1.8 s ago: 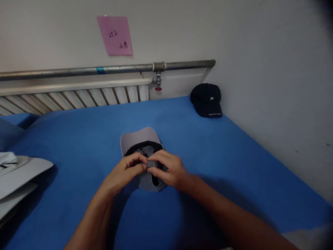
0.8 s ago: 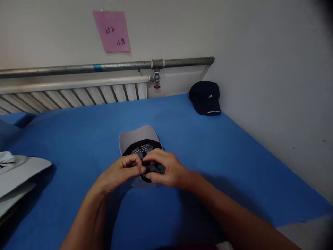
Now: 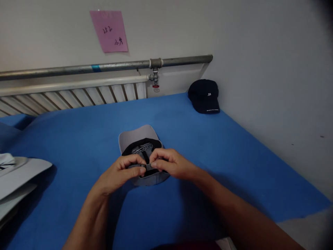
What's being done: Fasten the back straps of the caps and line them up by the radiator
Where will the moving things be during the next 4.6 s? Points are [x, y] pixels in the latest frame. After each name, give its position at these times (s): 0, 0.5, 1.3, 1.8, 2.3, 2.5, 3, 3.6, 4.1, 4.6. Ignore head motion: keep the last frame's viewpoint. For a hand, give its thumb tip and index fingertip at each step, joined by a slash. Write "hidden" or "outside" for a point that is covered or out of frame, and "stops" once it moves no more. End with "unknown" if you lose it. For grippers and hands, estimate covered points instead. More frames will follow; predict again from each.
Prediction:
left hand: [146, 168]/[145, 170] [144, 174]/[145, 174] [139, 164]/[140, 167] [145, 166]/[146, 162] [142, 160]/[137, 165] [144, 164]/[137, 168] [145, 166]/[136, 173] [144, 168]/[136, 174] [148, 168]/[146, 172] [146, 169]/[144, 174]
right hand: [152, 164]/[152, 167] [162, 166]/[158, 170] [168, 152]/[165, 152] [147, 173]/[145, 165] [148, 170]/[147, 164] [149, 171]/[148, 166] [148, 172]/[145, 168] [148, 174]/[145, 170] [150, 173]/[145, 170] [155, 168]/[152, 164]

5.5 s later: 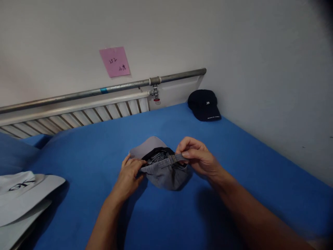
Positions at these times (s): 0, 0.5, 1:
gray baseball cap: [161, 164] [150, 167] [133, 172]
left hand: [143, 173]/[149, 165] [124, 162]/[123, 156] [113, 154]/[112, 151]
right hand: [182, 153]/[183, 150] [185, 135]/[182, 138] [159, 159]/[156, 156]

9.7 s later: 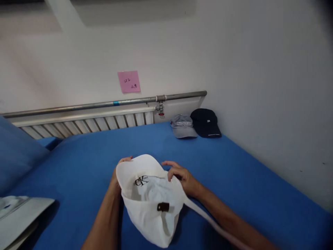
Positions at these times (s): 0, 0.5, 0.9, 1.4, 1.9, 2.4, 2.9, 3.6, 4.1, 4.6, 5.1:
white CK baseball cap: [152, 198] [160, 177] [156, 173] [149, 176] [150, 177] [153, 177] [151, 176] [152, 177] [153, 177] [153, 179] [154, 179]
left hand: [131, 163]/[129, 160] [155, 181]/[154, 169] [139, 170]/[141, 171] [136, 169]/[137, 169] [141, 172]/[142, 171] [147, 174]/[146, 172] [142, 171]/[140, 171] [142, 171]/[141, 171] [142, 172]/[142, 173] [145, 177]/[144, 175] [148, 179]/[146, 176]
right hand: [168, 180]/[169, 182] [175, 167]/[177, 167] [172, 170]/[171, 163] [164, 195]/[153, 193] [150, 165]/[149, 171] [147, 173]/[148, 172] [152, 172]/[151, 178] [153, 175]/[153, 181] [153, 176]/[154, 182] [151, 177]/[152, 181] [154, 179]/[154, 181]

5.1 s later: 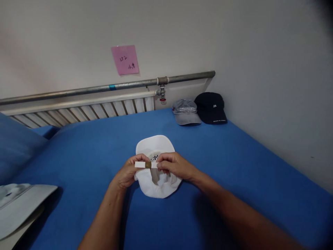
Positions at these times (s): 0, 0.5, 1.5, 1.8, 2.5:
left hand: [150, 167]/[149, 163] [153, 166]/[149, 165] [155, 173]/[152, 171] [156, 172]/[152, 172] [153, 169]/[148, 173]

